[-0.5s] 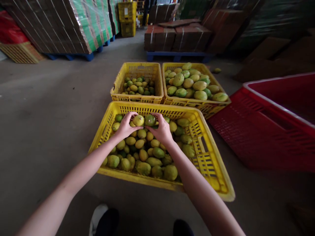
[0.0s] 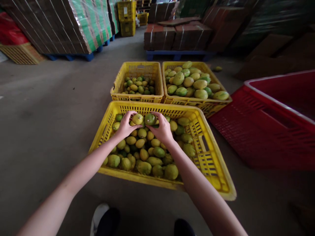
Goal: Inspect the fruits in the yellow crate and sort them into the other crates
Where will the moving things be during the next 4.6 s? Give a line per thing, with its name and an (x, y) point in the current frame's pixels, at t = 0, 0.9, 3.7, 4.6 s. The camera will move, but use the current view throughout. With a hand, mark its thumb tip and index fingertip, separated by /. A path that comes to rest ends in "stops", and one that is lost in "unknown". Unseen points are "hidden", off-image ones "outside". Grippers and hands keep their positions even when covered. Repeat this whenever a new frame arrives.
small yellow lemon: (137, 119) (137, 120) (134, 128) (137, 133)
green lemon: (150, 119) (150, 122) (147, 130) (148, 133)
left hand: (143, 125)/(137, 115) (133, 113)/(140, 120) (132, 122)/(139, 124) (140, 124)/(141, 130)
right hand: (148, 124)/(150, 114) (152, 116)/(149, 121) (150, 124)/(144, 126) (146, 123)/(146, 128)

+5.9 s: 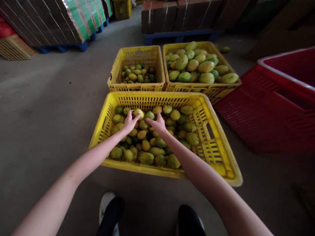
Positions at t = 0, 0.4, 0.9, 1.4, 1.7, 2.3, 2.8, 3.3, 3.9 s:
green lemon: (150, 116) (151, 115) (152, 115) (153, 117) (152, 118) (158, 115) (156, 119) (156, 121) (155, 116)
left hand: (141, 114)/(137, 112) (145, 121)/(141, 113) (144, 120)/(141, 112) (132, 110)/(140, 109) (133, 110)/(138, 112) (138, 108)/(143, 104) (137, 110)/(140, 108) (139, 110)/(141, 112) (134, 111)/(139, 108)
right hand: (145, 118)/(152, 116) (147, 119)/(154, 112) (146, 119)/(154, 112) (153, 110)/(151, 113) (152, 107)/(151, 113) (162, 107)/(158, 109) (159, 109)/(155, 113) (156, 111)/(153, 113) (156, 112)/(155, 110)

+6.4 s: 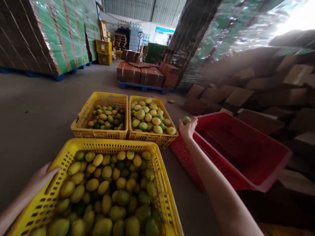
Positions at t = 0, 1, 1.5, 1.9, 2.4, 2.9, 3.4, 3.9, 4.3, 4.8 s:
green lemon: (186, 121) (167, 123) stops
oval yellow lemon: hidden (94, 159) (117, 161) (146, 160) (144, 160) (130, 164) (112, 174) (108, 173) (107, 175) (108, 176)
large yellow-green lemon: hidden hidden hidden hidden hidden (104, 158) (98, 161) (97, 168) (95, 172) (97, 173)
right hand: (179, 123)/(185, 118) (92, 167)/(95, 160) (116, 154)/(115, 157) (149, 155)/(147, 154) (149, 154)/(146, 153) (134, 158)/(133, 157) (110, 165)/(113, 166) (98, 178)/(107, 167) (97, 181)/(105, 170) (97, 181)/(105, 170)

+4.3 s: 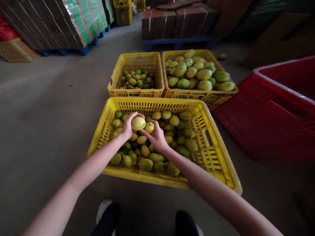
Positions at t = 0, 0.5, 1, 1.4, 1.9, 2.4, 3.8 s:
oval yellow lemon: (150, 127) (150, 128) (154, 127) (156, 125) (158, 125) (148, 123) hidden
large yellow-green lemon: (138, 123) (140, 123) (142, 128) (140, 124) (139, 124) (140, 128) (146, 124)
left hand: (136, 112)/(142, 117) (139, 113)/(145, 118) (147, 120)/(145, 121) (140, 116)/(141, 118) (137, 118)/(142, 118) (140, 119)/(142, 121) unknown
right hand: (141, 130)/(147, 123) (141, 130)/(146, 124) (151, 121)/(155, 123) (156, 117)/(154, 121) (157, 117)/(156, 119) (135, 137)/(141, 123) (142, 131)/(148, 119)

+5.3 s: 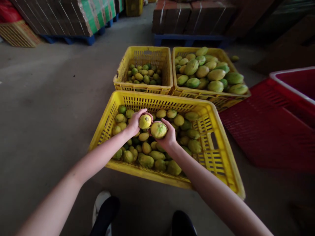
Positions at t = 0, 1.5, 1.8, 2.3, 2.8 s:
oval yellow lemon: (145, 121) (143, 119) (143, 118) (145, 116) (151, 112)
large yellow-green lemon: (158, 130) (160, 123) (159, 124) (160, 122) (166, 114)
left hand: (147, 107)/(150, 118) (140, 113)/(146, 114) (140, 115)/(149, 118) (143, 112)/(146, 113) (152, 114)/(152, 104)
right hand: (161, 116)/(155, 123) (165, 116)/(159, 120) (164, 119)/(154, 121) (162, 117)/(161, 119) (158, 118)/(171, 111)

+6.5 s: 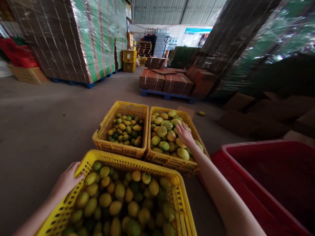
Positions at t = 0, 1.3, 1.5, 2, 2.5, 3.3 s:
green lemon with pale tip: hidden (144, 190) (142, 193) (133, 196) (129, 194) (128, 202)
round yellow lemon: hidden hidden hidden hidden (116, 189) (114, 201)
left hand: (80, 170)/(80, 166) (80, 169)/(80, 160) (81, 171)/(83, 158) (108, 208)/(111, 200) (118, 198)/(116, 188) (115, 220)/(118, 192)
right hand: (176, 131)/(174, 127) (141, 188)/(144, 188) (136, 193)/(144, 195) (127, 198)/(135, 197) (122, 195)/(130, 194) (119, 211)/(131, 193)

